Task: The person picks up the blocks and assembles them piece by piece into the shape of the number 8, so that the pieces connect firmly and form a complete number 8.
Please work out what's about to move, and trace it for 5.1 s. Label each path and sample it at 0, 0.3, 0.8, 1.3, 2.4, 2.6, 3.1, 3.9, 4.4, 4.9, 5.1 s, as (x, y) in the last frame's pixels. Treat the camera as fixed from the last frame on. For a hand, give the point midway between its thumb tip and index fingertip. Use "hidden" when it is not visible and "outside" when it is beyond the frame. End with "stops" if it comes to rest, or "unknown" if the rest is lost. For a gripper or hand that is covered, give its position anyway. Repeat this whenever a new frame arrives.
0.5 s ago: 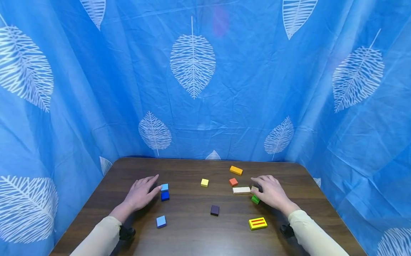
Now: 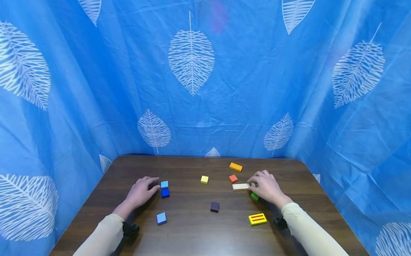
long natural wood block: (241, 187) (241, 187) (241, 187) (241, 187) (239, 187) (236, 188) (227, 190) (218, 193) stops
light cyan square block: (164, 184) (164, 184) (164, 184) (164, 184) (164, 184) (164, 184) (170, 179) (192, 187) (196, 189) (201, 185) (203, 186)
left hand: (160, 184) (160, 185) (162, 186) (162, 186) (162, 186) (162, 185) (169, 181) (191, 189) (195, 190) (200, 187) (202, 188)
right hand: (250, 187) (250, 188) (250, 188) (250, 188) (247, 189) (246, 189) (237, 191) (227, 195) stops

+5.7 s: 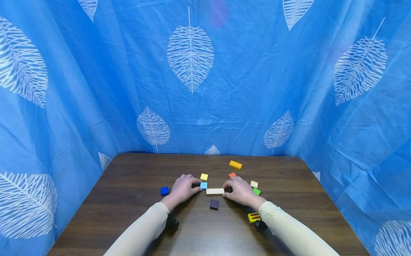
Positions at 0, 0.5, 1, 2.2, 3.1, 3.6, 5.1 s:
dark purple square block: (215, 204) (215, 204) (215, 204) (215, 205) (204, 201) stops
left hand: (203, 187) (203, 187) (203, 187) (213, 206) (203, 202) stops

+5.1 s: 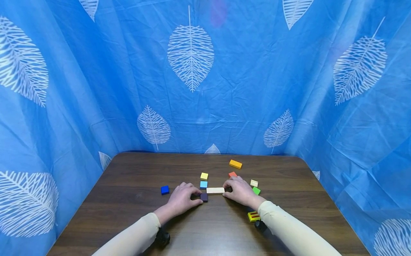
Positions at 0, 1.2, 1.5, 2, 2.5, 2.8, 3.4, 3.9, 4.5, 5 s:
red-orange square block: (232, 174) (232, 174) (232, 175) (233, 177) (233, 178) (230, 180) (225, 182) stops
right hand: (225, 194) (239, 177) (237, 176) (237, 179) (236, 180) (234, 181) (229, 184) stops

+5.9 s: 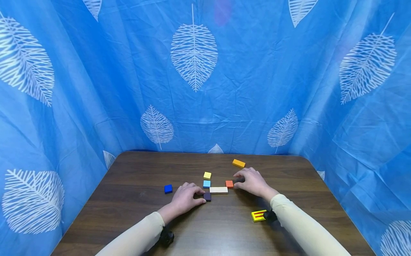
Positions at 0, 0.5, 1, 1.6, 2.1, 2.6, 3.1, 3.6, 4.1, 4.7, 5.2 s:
green square block: (258, 192) (258, 192) (258, 192) (259, 191) (252, 191) (236, 196) (232, 196) stops
right hand: (236, 182) (255, 180) (265, 192) (264, 194) (257, 193) (241, 198) (236, 199) (236, 199) (235, 198) (247, 188) (262, 184)

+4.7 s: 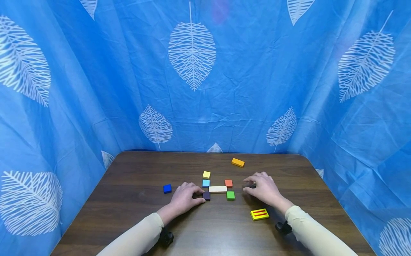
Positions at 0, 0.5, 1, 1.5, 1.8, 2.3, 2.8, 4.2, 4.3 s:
small natural wood square block: (257, 181) (257, 182) (256, 182) (257, 182) (254, 181) (244, 186) (231, 204) stops
right hand: (246, 187) (261, 183) (261, 184) (261, 185) (259, 184) (248, 189) (237, 207) stops

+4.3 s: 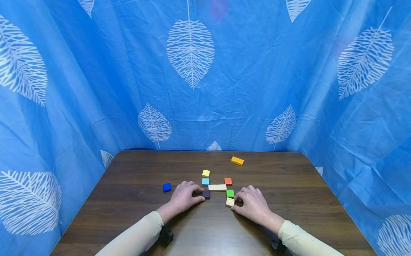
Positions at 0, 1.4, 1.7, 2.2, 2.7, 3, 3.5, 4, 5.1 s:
cornflower blue square block: hidden hidden hidden (163, 212) (163, 211) (163, 211) (163, 212) (164, 211) (202, 206)
left hand: (205, 197) (205, 197) (204, 193) (177, 195) (164, 214) (163, 216) (162, 216) (161, 217) (199, 211)

